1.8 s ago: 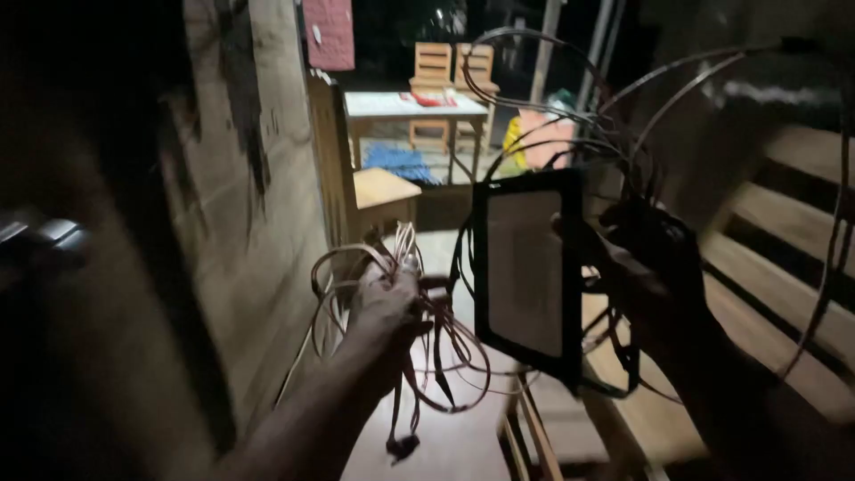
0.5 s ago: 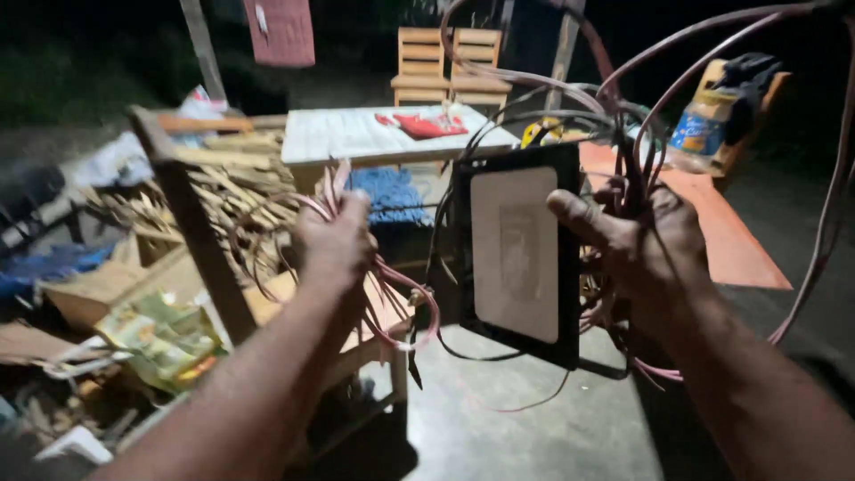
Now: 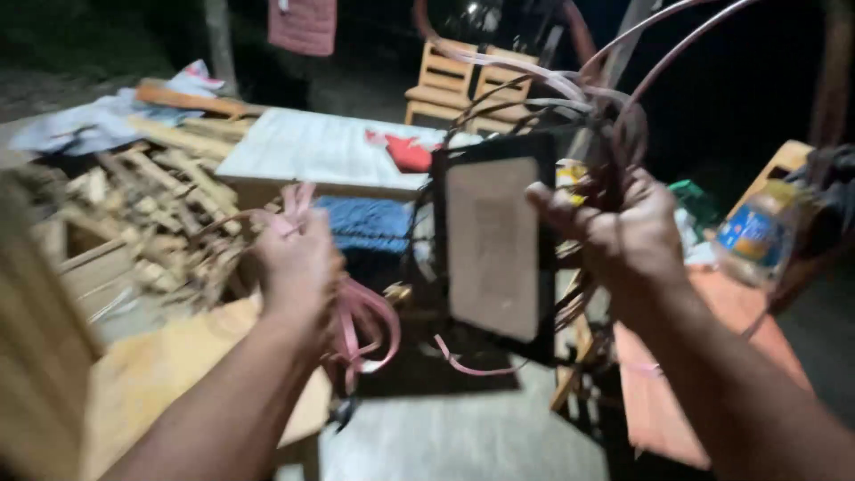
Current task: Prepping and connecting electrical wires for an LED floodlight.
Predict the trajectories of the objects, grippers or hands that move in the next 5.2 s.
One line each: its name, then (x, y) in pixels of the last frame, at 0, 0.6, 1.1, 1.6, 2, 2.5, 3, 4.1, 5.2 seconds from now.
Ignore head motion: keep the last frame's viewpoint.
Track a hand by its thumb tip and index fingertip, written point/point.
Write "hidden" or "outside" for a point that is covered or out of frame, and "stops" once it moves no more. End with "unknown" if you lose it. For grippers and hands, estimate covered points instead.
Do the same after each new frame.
black LED floodlight: (497, 247) (497, 199) (550, 147) (582, 139) (541, 157) (518, 163) (502, 154) (485, 168) (486, 168)
coiled pink cable with plug: (327, 294) (371, 273) (416, 222) (457, 214) (460, 202) (464, 188) (452, 184) (443, 174) (454, 187)
pink cable with taped splices: (608, 100) (557, 149) (581, 180) (598, 187) (572, 130) (538, 132) (509, 149) (494, 171) (496, 171)
left hand: (334, 225)/(327, 237) (373, 232)/(370, 247) (426, 192)/(422, 202) (456, 173)/(453, 184) (449, 177)/(452, 182) (453, 175)/(456, 180) (442, 174)/(445, 179) (431, 160)/(437, 163) (439, 166)/(440, 171)
right hand: (550, 204)/(569, 203) (523, 171)/(538, 170) (571, 120)/(577, 125) (623, 156)/(630, 155) (551, 147)/(563, 146) (522, 153)/(530, 152) (500, 158)/(504, 147) (490, 190)/(485, 179) (515, 198)/(509, 201)

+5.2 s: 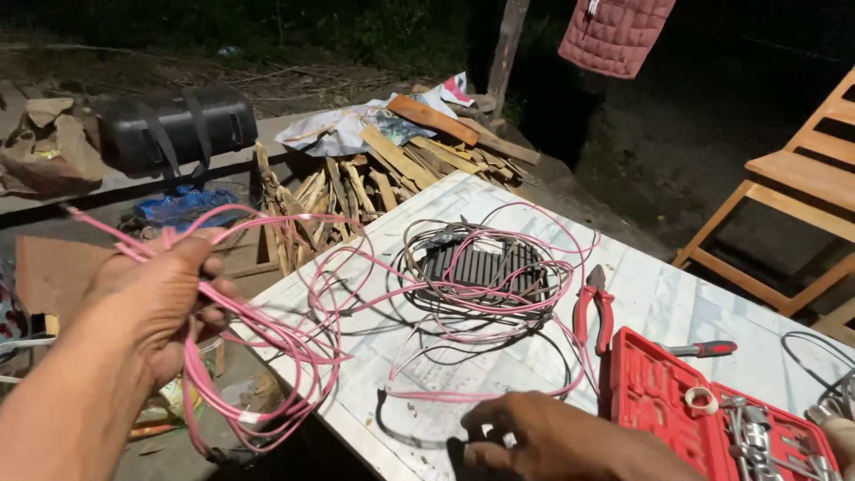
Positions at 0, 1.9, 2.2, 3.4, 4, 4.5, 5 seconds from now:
coiled pink cable with plug: (247, 334) hidden (224, 361) (347, 327) (305, 271) (199, 282) (171, 237)
pink cable with taped splices: (494, 307) (460, 317) (473, 314) (469, 312) (385, 283) (352, 297) (291, 269)
left hand: (220, 240)/(220, 259) (182, 449)/(184, 446) (251, 374)/(250, 381) (372, 335)/(382, 349) (350, 264)/(341, 290) (248, 274)/(243, 298) (220, 232)/(217, 247)
right hand: (474, 470)/(474, 442) (504, 339)/(499, 357) (559, 325)/(558, 335) (543, 249)/(537, 237) (447, 302)/(432, 276) (545, 277)/(552, 298) (545, 273)/(547, 293)

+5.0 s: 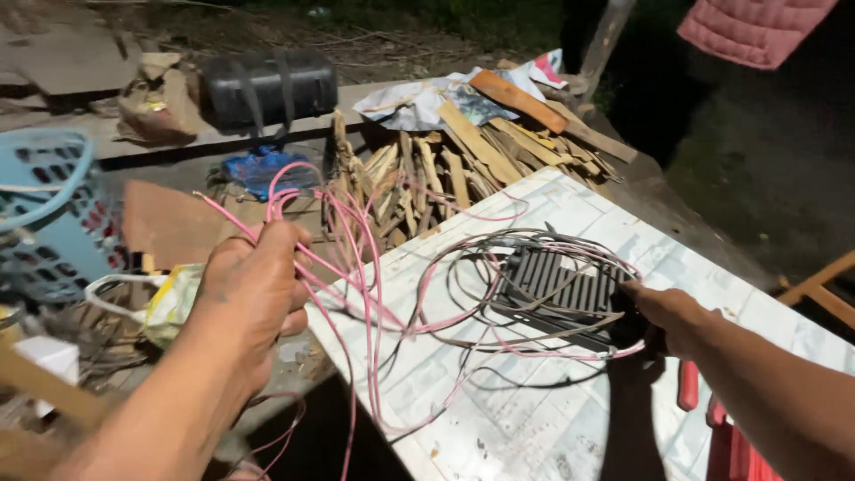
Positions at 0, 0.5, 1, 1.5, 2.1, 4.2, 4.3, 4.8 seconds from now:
black LED floodlight: (564, 289) (598, 297) (604, 279) stops
coiled pink cable with plug: (247, 234) (307, 192) (343, 191) (401, 236) (338, 401) (273, 194) (249, 204) (617, 468)
pink cable with taped splices: (367, 281) (395, 247) (415, 218) (486, 212) (507, 326) (579, 406) (588, 405) outside
left hand: (296, 230)/(292, 247) (346, 201)/(344, 230) (381, 190)/(408, 202) (438, 256)/(455, 264) (457, 467)/(524, 460) (247, 179)/(253, 181) (265, 185)/(271, 184) outside
right hand: (622, 289)/(622, 310) (658, 286)/(653, 323) (656, 279)/(673, 304) (557, 170)/(543, 190) (563, 388)/(571, 402) unknown

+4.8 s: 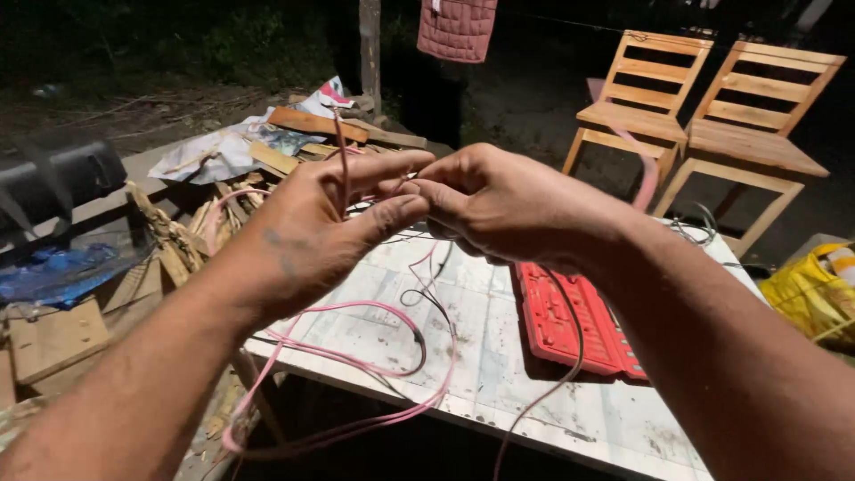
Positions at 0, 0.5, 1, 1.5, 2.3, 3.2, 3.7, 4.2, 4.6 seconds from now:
coiled pink cable with plug: (343, 180) (165, 193) (91, 244) outside (359, 257) outside (3, 141) (79, 72) (364, 197)
pink cable with taped splices: (381, 294) (369, 225) (359, 227) (337, 312) (323, 269) (284, 301) (277, 255) (223, 207) (405, 177)
left hand: (416, 200)/(429, 167) (246, 201)/(256, 210) (152, 235)/(162, 243) (92, 217)/(97, 237) (409, 267)/(415, 305) outside unknown
right hand: (412, 183)/(415, 228) (559, 221)/(550, 244) (618, 219)/(601, 232) (475, 270)/(461, 276) (466, 248)/(450, 251) (396, 229)/(395, 246) outside/(332, 9) (365, 213)/(359, 224) (446, 183)/(430, 199)

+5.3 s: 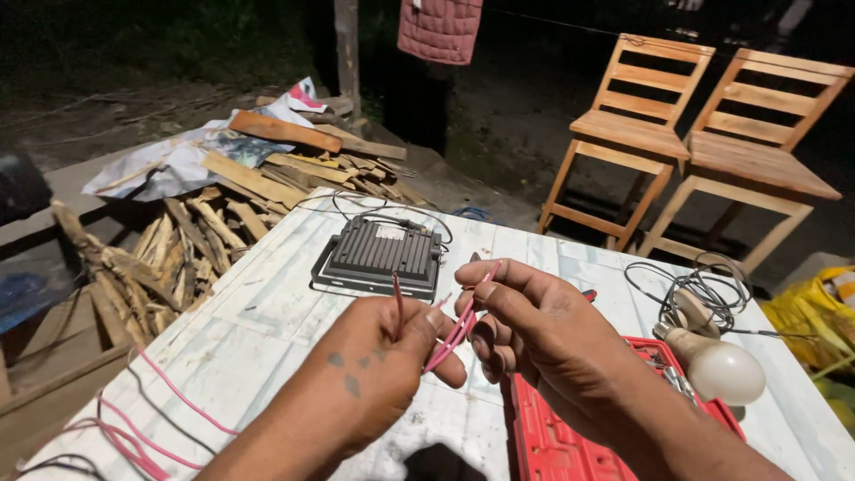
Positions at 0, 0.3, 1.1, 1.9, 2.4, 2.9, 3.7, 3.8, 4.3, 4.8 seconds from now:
coiled pink cable with plug: (398, 307) (428, 311) (385, 264) (386, 294) (337, 321) (331, 301) (279, 367) (267, 376) (234, 417) (219, 426)
pink cable with taped splices: (454, 331) (479, 337) (434, 268) (423, 310) hidden hidden (463, 281) (466, 285) (443, 382) (415, 353)
left hand: (444, 315)/(458, 371) (479, 305)/(488, 360) (436, 257)/(445, 287) (404, 292)/(418, 323) unknown
right hand: (481, 282)/(460, 284) (494, 288)/(479, 297) (461, 244)/(445, 248) (441, 273)/(434, 284) (498, 254)/(498, 262) (493, 229)/(492, 241) (479, 285)/(470, 291) (471, 290)/(464, 298) (512, 261)/(511, 271) (481, 258)/(482, 266)

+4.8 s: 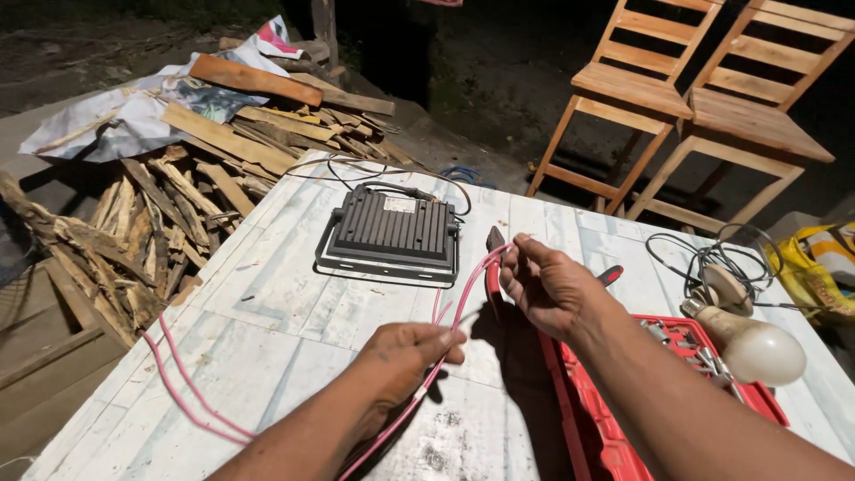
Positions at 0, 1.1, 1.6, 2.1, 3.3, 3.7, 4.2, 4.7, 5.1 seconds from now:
coiled pink cable with plug: (234, 430) (226, 457) outside (225, 428) (378, 267) (408, 248) (515, 247) (499, 242) (477, 251)
pink cable with taped splices: (448, 341) (415, 294) (383, 350) (405, 308) (359, 367) (359, 375) hidden hidden hidden
red-handled pliers: (496, 267) (496, 267) (496, 267) (496, 267) (489, 282) (551, 193) (635, 314) (604, 338) (578, 349)
left hand: (457, 334)/(461, 344) (401, 343)/(395, 351) (348, 413)/(346, 406) (395, 351)/(391, 357) (379, 259)/(384, 266) (420, 246)/(414, 265) (547, 256)/(537, 278) (540, 246)/(539, 260) (524, 269)/(518, 282)
right hand: (519, 235)/(520, 244) (477, 278)/(473, 264) (453, 274)/(460, 264) (453, 269)/(461, 261) (503, 277)/(527, 286) (561, 195)/(559, 218) (656, 365)/(613, 356) (642, 373)/(616, 390) (577, 379)/(550, 363)

